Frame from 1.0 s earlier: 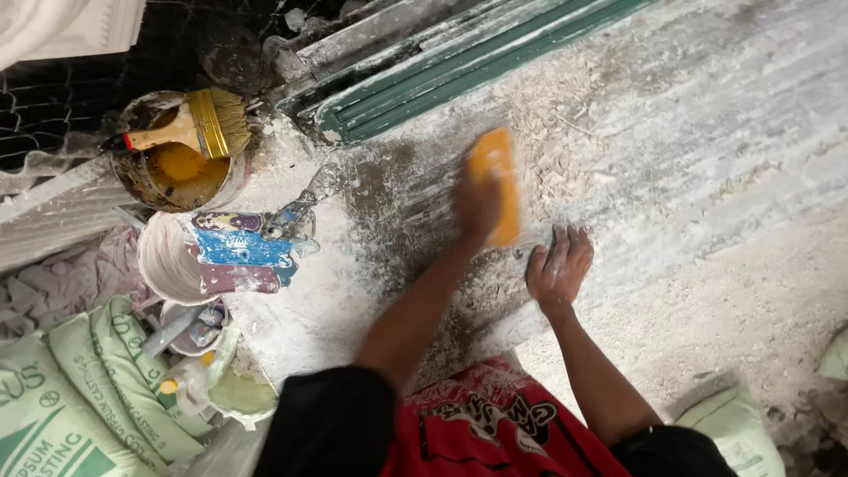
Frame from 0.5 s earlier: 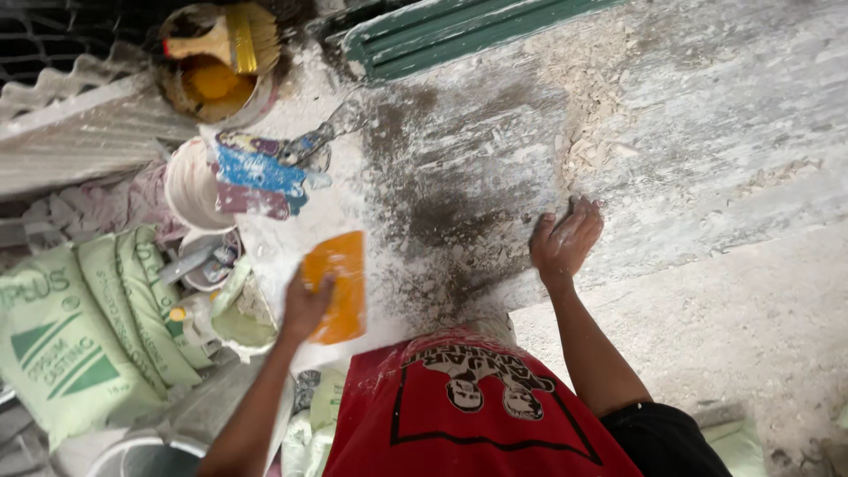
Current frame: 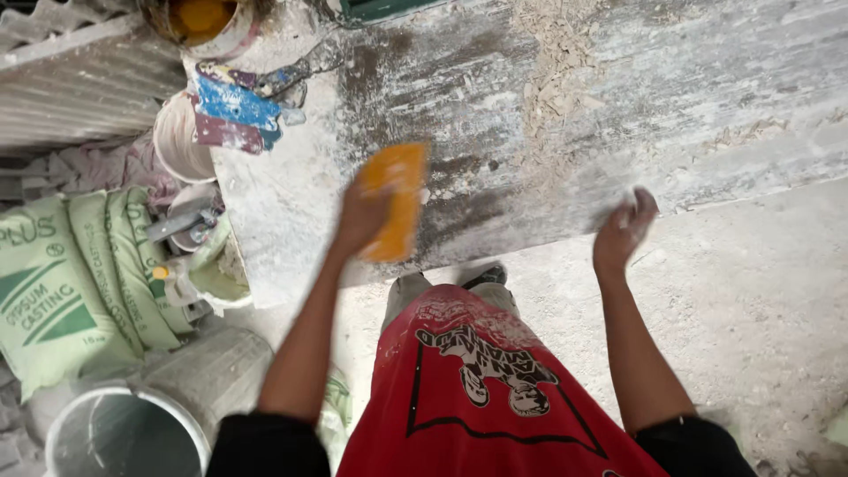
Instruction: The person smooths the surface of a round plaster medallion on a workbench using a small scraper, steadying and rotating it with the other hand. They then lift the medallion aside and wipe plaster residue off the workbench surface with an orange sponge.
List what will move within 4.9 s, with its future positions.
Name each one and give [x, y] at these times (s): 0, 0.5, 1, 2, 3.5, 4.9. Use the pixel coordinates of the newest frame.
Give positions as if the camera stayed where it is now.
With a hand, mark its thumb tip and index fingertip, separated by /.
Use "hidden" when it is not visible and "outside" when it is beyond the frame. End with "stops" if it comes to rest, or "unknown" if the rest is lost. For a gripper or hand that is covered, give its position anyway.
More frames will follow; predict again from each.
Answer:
orange plastic scraper: [394, 201] [406, 213] [396, 239] [499, 233] [649, 233] [444, 220]
left hand: [398, 186]/[387, 168] [387, 221]/[382, 201] [390, 257]/[412, 242] [498, 247]/[510, 249] [664, 245]/[683, 237] [443, 238]/[468, 232]
right hand: [625, 196]/[637, 180] [547, 224]/[525, 228] [575, 238]/[555, 235] [563, 296]/[550, 293] [696, 266]/[678, 259] [703, 140]/[741, 124]

